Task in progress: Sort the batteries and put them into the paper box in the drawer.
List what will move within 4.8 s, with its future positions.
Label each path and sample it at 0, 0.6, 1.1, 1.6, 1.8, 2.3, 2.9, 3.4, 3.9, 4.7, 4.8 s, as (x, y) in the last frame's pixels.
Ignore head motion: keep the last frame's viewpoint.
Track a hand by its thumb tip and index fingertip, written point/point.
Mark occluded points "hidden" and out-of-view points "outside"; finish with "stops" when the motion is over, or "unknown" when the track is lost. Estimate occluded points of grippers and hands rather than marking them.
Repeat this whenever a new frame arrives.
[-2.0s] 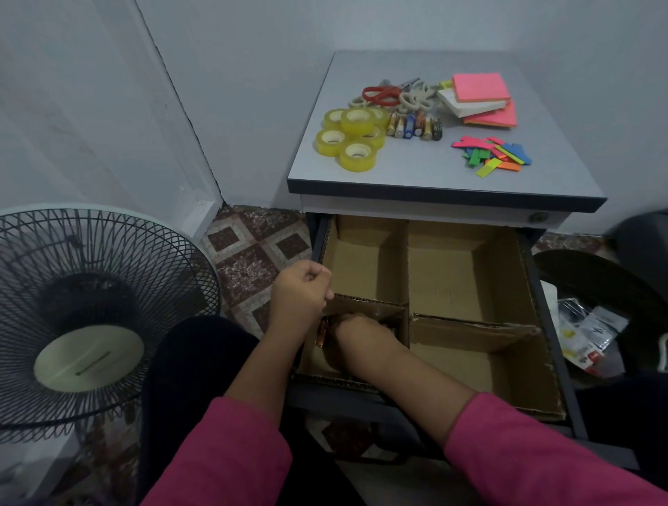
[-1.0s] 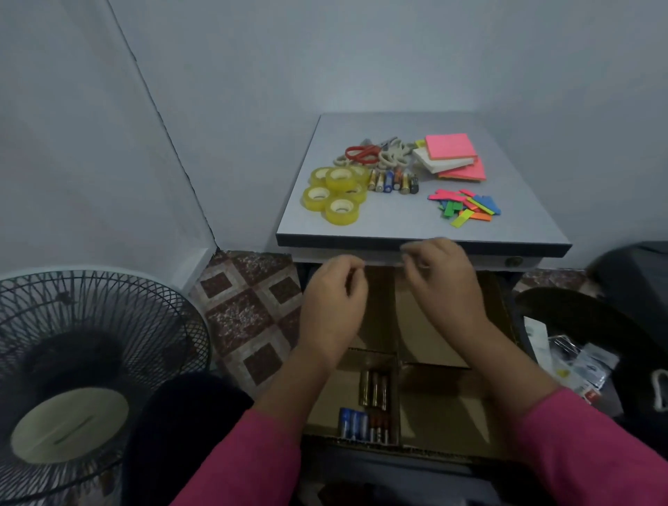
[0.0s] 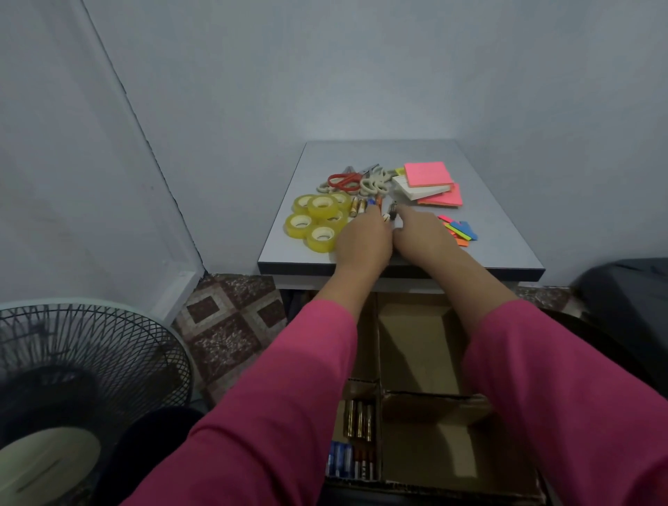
black and gold battery: (394, 211) hidden hidden (397, 229) (394, 239) (373, 355) (371, 365) (331, 401) hidden hidden hidden
gold battery: (386, 216) (380, 222) (378, 228) (377, 237) (373, 257) (359, 334) (344, 417) stops
left hand: (383, 213)/(372, 212) (380, 218)/(368, 218) (375, 225)/(367, 223) (376, 237)/(366, 241) (370, 260)/(363, 269) (321, 395)/(316, 413) (328, 413)/(327, 410) (287, 344)/(295, 346) (294, 347)/(302, 348) (298, 349)/(306, 350) (299, 349)/(307, 350)
right hand: (393, 222)/(393, 212) (387, 224)/(385, 203) (392, 231)/(398, 235) (400, 233)/(410, 240) (398, 247)/(404, 246) (382, 367)/(382, 365) (382, 376)/(382, 367) (339, 393)/(330, 383) (315, 414)/(306, 408) (305, 411)/(295, 399) (306, 409)/(293, 399)

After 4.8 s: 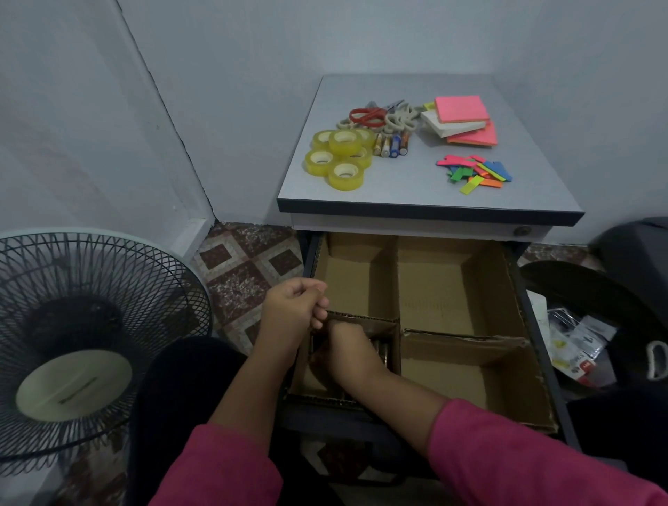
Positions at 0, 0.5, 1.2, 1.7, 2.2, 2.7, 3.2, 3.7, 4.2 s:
left hand: (319, 287)/(328, 288) (318, 288)/(326, 289) (320, 289)/(327, 290) (311, 286)/(320, 285) (312, 286)/(320, 286) (311, 287)/(319, 286) (342, 260)/(351, 250) (397, 152)/(398, 146) (398, 149)/(395, 150)
right hand: (324, 345)/(311, 335) (342, 342)/(333, 342) (321, 360)/(319, 329) (322, 353)/(325, 346) (319, 360)/(324, 349) (334, 347)/(332, 344) (391, 223)/(394, 223) (408, 172)/(412, 142) (406, 173)/(410, 154)

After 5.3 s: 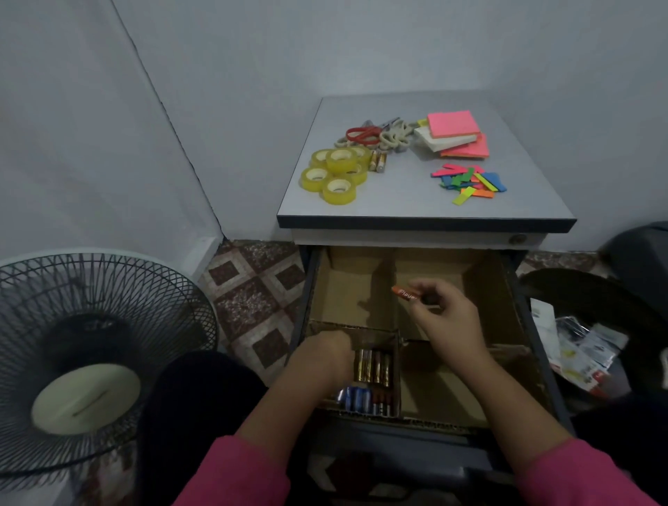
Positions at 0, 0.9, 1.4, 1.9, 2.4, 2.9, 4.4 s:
orange battery: (405, 294) (335, 354) (330, 368) (330, 367) (330, 367) (332, 366) hidden
left hand: (346, 362)/(342, 370) (291, 288)/(297, 292) (305, 290)/(310, 294) (305, 289)/(312, 294) (309, 291)/(314, 296) (308, 292)/(313, 297) (376, 172)/(378, 163)
right hand: (409, 305)/(408, 283) (345, 343)/(335, 334) (350, 357)/(338, 364) (334, 372)/(338, 362) (348, 364)/(341, 364) (350, 365)/(342, 366) (389, 189)/(388, 173)

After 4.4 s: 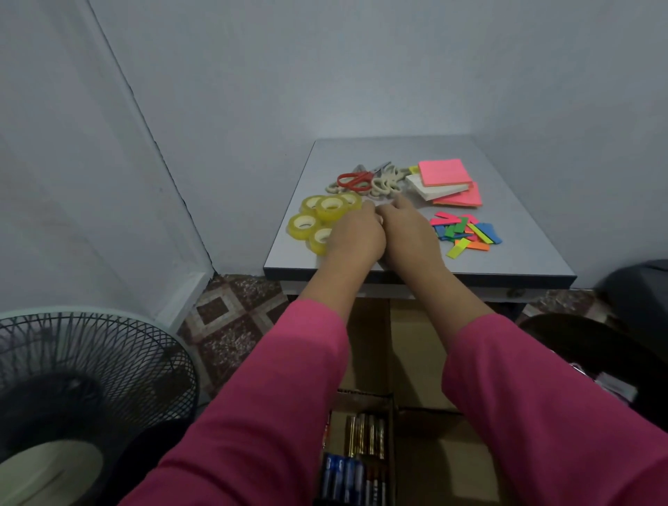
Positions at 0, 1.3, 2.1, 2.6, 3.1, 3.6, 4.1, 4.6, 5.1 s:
gold and white battery: hidden (398, 345) (386, 365) hidden hidden hidden hidden (345, 420) (345, 427)
gold and white battery: hidden (356, 376) (339, 418) (330, 438) hidden hidden hidden (336, 418) (336, 421)
left hand: (368, 222)/(370, 212) (346, 358)/(343, 340) (342, 412)/(341, 410) (271, 342)/(276, 342) (282, 343)/(289, 343) (335, 447)/(340, 453) (328, 451)/(339, 436) (340, 456)/(376, 431) (332, 453)/(355, 440)
right hand: (381, 239)/(380, 223) (404, 348)/(415, 324) (394, 365)/(407, 341) (334, 424)/(327, 421) (343, 433)/(332, 434) (391, 400)/(381, 398) stops

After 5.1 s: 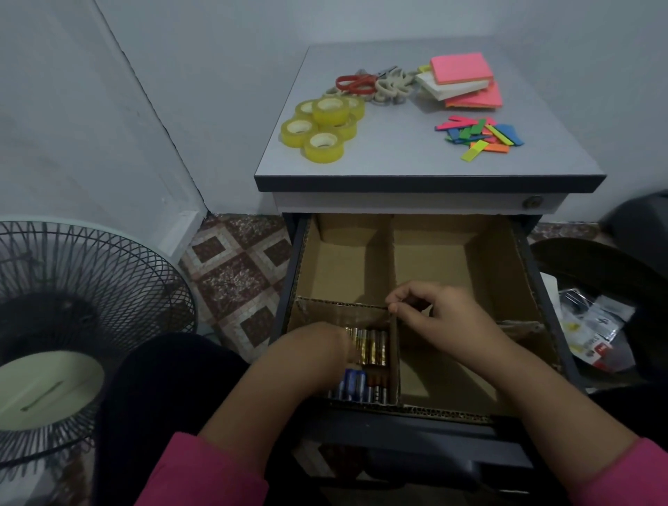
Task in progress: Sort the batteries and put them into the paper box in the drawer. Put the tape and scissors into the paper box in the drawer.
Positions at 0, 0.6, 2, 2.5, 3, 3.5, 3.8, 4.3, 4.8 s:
yellow tape roll: (324, 146) (324, 146) (324, 146) (324, 146) (324, 146) (321, 144) (332, 157) (347, 179) (364, 284)
yellow tape roll: (299, 131) (299, 131) (299, 131) (299, 131) (299, 131) (295, 128) (304, 137) (310, 153) (336, 279)
left hand: (333, 361)/(355, 351) (321, 362)/(322, 362) (333, 363)/(344, 359) (352, 348)/(364, 351) (338, 244)/(348, 238) (293, 139)/(299, 118) (298, 145)/(295, 136) (313, 156)/(308, 148) (340, 276)/(341, 273)
right hand: (389, 307)/(383, 307) (390, 308)/(382, 306) (391, 309)/(383, 306) (391, 308)/(381, 308) (389, 253)/(380, 245) (326, 158)/(324, 134) (335, 165)/(341, 150) (349, 193)/(353, 176) (365, 281)/(361, 275)

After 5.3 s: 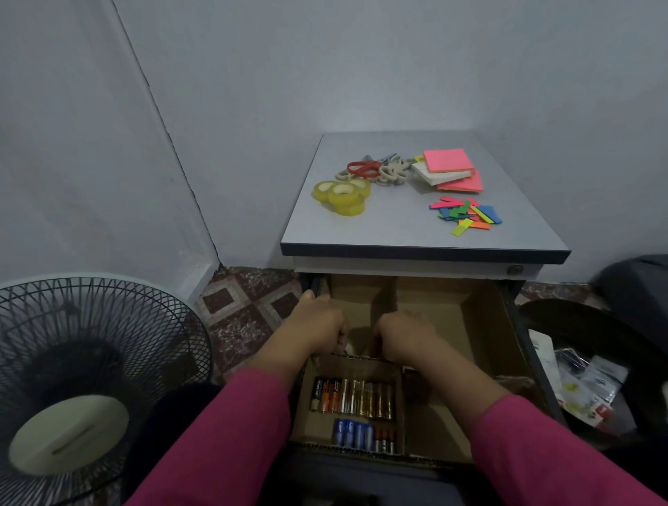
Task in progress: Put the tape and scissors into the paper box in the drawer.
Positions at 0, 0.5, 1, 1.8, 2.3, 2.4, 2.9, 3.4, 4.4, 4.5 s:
yellow tape roll: (343, 194) (343, 194) (343, 194) (343, 194) (340, 195) (339, 196) (338, 282) (350, 321) (353, 320) hidden
yellow tape roll: (350, 207) (350, 207) (350, 207) (350, 207) (353, 208) (355, 209) (378, 295) (373, 322) (370, 324) hidden
left hand: (337, 337)/(344, 342) (334, 336)/(345, 337) (335, 338)/(340, 337) (337, 217)/(340, 210) (341, 201)/(338, 193) (341, 203)/(339, 197) (332, 293)/(330, 295) (345, 319)/(340, 324) (345, 309)/(347, 317) (347, 297)/(350, 305)
right hand: (382, 343)/(375, 340) (384, 345)/(375, 332) (382, 348)/(372, 336) (370, 257)/(366, 241) (340, 207)/(358, 202) (338, 209)/(360, 206) (370, 311)/(371, 273) (371, 313)/(378, 303) (378, 320)/(371, 305) (375, 314)/(370, 296)

